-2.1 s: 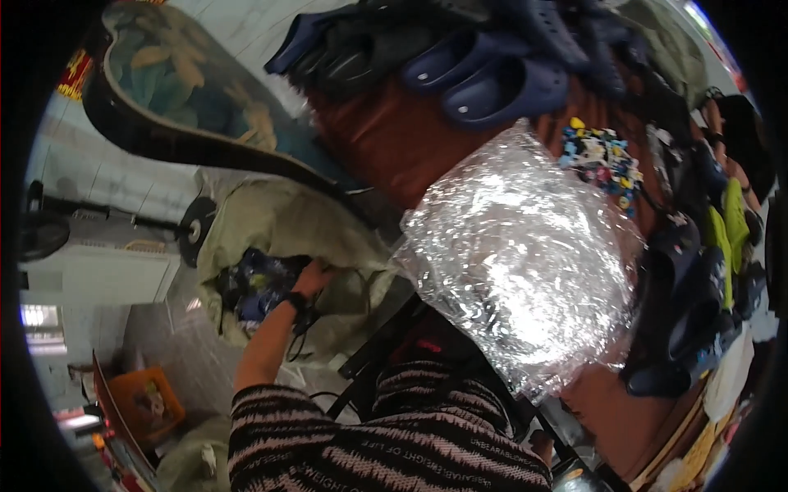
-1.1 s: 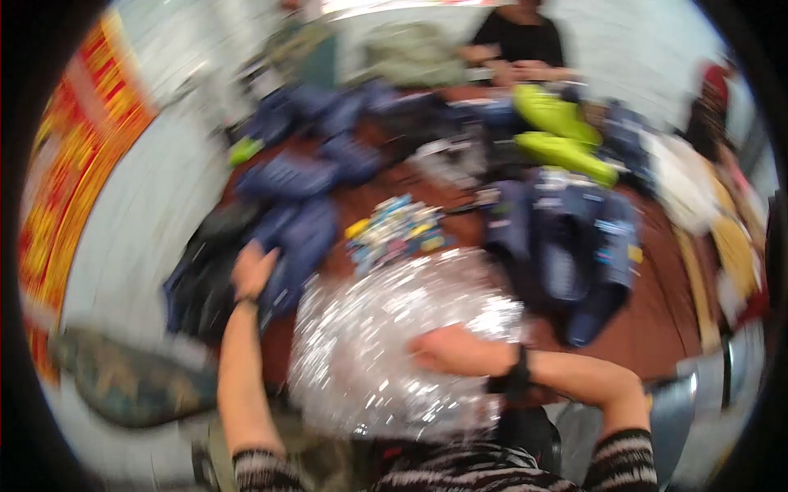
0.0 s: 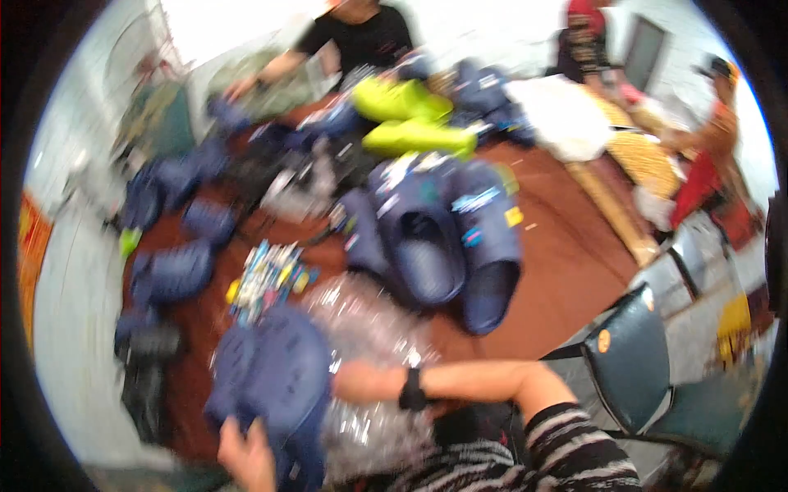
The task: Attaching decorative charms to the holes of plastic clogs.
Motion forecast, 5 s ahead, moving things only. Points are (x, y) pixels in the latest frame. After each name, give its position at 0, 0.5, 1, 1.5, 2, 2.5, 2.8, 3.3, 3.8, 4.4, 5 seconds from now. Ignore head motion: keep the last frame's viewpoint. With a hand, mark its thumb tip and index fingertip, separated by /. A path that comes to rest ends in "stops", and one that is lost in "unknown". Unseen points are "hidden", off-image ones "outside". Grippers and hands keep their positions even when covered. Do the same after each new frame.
navy blue clog: (291, 387) (334, 378) (331, 384) (334, 370) (329, 365) stops
navy blue clog: (234, 375) (273, 385) (242, 400) (251, 403) stops
white character charm: hidden hidden hidden hidden hidden (298, 245) (292, 248) (310, 289) (325, 310) (321, 313) (319, 316)
left hand: (258, 423)/(241, 415) (297, 413)/(287, 418) (260, 416)/(254, 420) (346, 410)/(335, 395) (329, 363)/(334, 355) (329, 360)/(330, 348) (327, 359)/(329, 346) (333, 357)/(333, 339) (332, 357)/(337, 338) (339, 355)/(343, 340) (318, 356)/(334, 340)
right hand: (346, 393)/(344, 392) (379, 330)/(378, 326) (344, 347)/(338, 328) (333, 281)/(323, 274) (310, 264)/(313, 257) (303, 250)/(307, 241) (293, 253)/(294, 250) (313, 286)/(315, 289) (328, 307)/(325, 300) (330, 309)/(331, 307) (328, 262)/(329, 260)

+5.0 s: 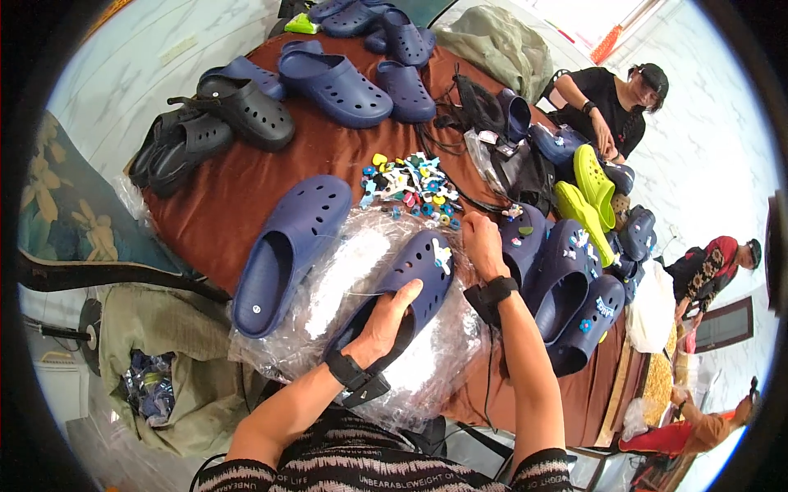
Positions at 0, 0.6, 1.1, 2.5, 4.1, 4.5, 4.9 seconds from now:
right hand: (466, 223)/(465, 222) (457, 215)/(462, 214) (426, 246)/(426, 251) (453, 240)/(450, 231) (444, 298)/(444, 301) (436, 297)/(441, 302) (435, 300)/(438, 300)

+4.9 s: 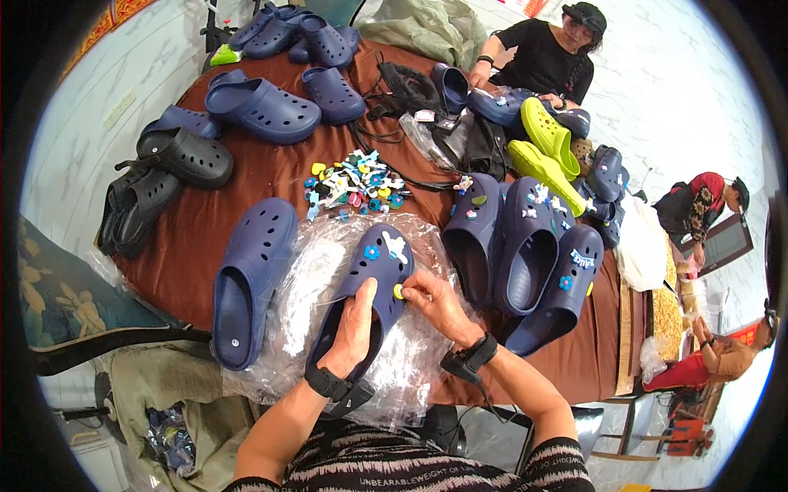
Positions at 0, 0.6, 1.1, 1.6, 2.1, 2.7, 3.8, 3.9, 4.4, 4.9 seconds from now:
left hand: (367, 280)/(384, 276) (370, 278)/(387, 280) (367, 278)/(386, 274) (382, 279)/(394, 273) (385, 295)/(384, 285) (355, 293)/(369, 298) stops
right hand: (404, 292)/(406, 291) (411, 289)/(407, 289) (405, 289)/(408, 290) (412, 288)/(409, 288) (409, 292)/(407, 289) (405, 276)/(402, 270) (385, 210)/(390, 205) (385, 212)/(391, 206) (396, 251)/(403, 263) (379, 272)/(391, 273)

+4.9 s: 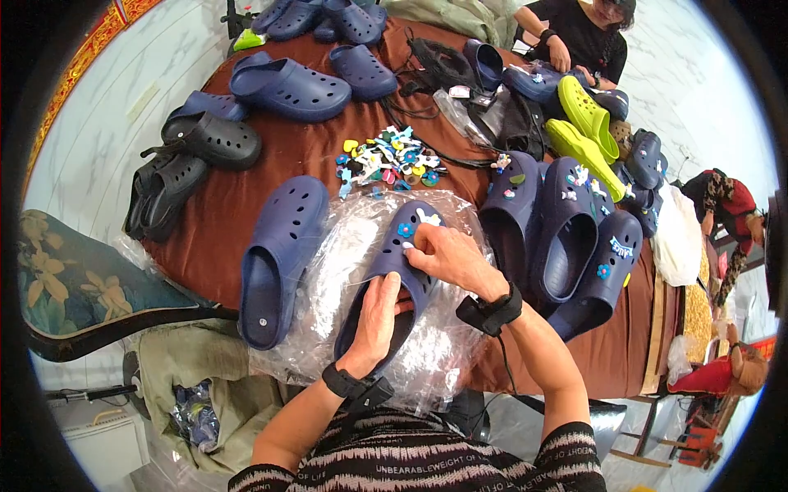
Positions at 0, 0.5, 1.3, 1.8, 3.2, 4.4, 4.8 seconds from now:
navy blue clog: (394, 273) (394, 273) (389, 274) (386, 280) (393, 277) (402, 276) (412, 338)
round yellow charm: hidden hidden hidden hidden hidden (441, 265) (447, 323)
small white charm: (408, 246) (412, 237) hidden hidden hidden (391, 247) (400, 291)
left hand: (390, 274)/(403, 272) (391, 273)/(406, 277) (393, 272)/(408, 280) (398, 273)/(407, 280) (392, 271)/(406, 273) (398, 275)/(406, 268) (316, 304)/(325, 291)
right hand: (412, 253)/(425, 253) (415, 244)/(419, 231) (396, 246)/(399, 237) (380, 234)/(381, 230) (398, 249)/(392, 246) (439, 208)/(428, 202) (434, 170)/(426, 157)

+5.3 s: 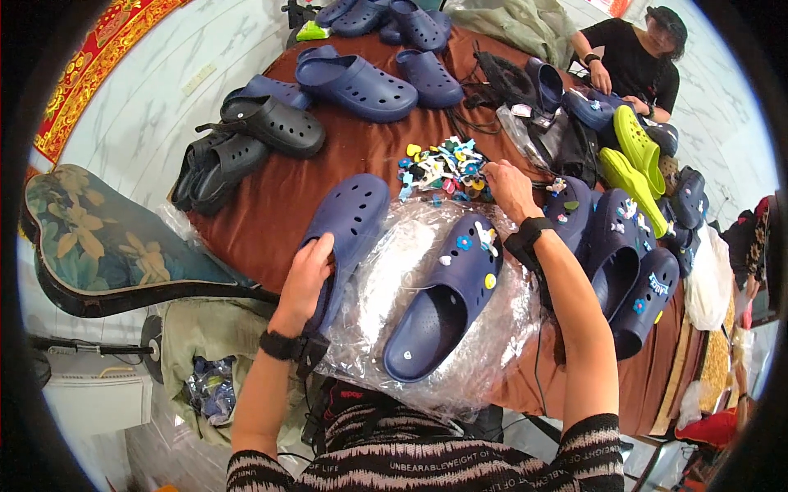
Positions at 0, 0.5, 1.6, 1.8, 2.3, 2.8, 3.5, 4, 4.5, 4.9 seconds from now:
navy blue clog: (341, 246) (334, 228) (393, 260) (406, 263) (400, 264) (395, 261) (401, 258) stops
white and blue character charm: hidden (443, 229) hidden hidden hidden hidden (436, 202) (432, 201) (432, 206) (427, 208)
left hand: (328, 236)/(345, 234) (338, 224)/(361, 216) (395, 262)/(409, 250) (406, 252)/(424, 241) (409, 250)/(420, 232) (401, 272)/(403, 249) (413, 230)/(426, 221) unknown
right hand: (489, 177)/(488, 171) (453, 229)/(457, 226) (417, 206)/(420, 194) (416, 207)/(416, 203) (408, 221)/(419, 209) (412, 221)/(417, 216) (447, 211)/(445, 208) (447, 212)/(444, 200) (448, 218)/(442, 207) (446, 223)/(437, 210)

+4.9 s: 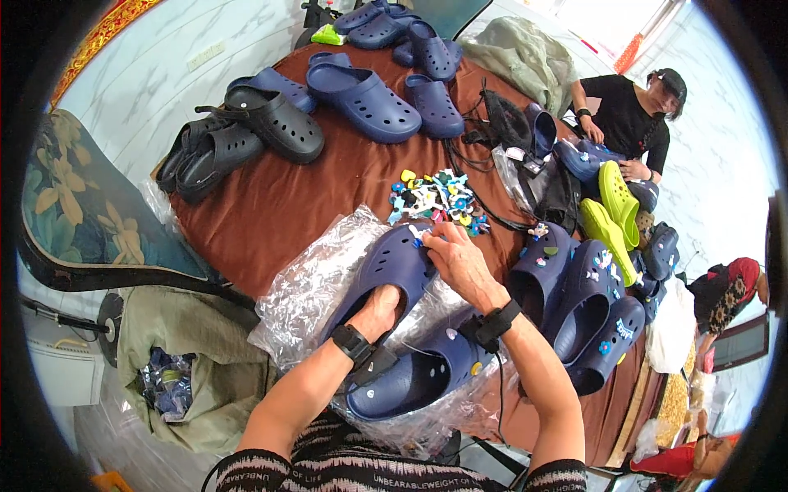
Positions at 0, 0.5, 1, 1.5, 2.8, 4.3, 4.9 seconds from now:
round blue charm: hidden hidden hidden hidden (438, 258) (428, 275) (429, 273)
right hand: (433, 253)/(427, 239) (434, 247)/(434, 232) (442, 250)/(436, 236) (467, 232)/(464, 225) (444, 254)/(443, 258) (464, 264)/(465, 261) (465, 226)/(462, 214)

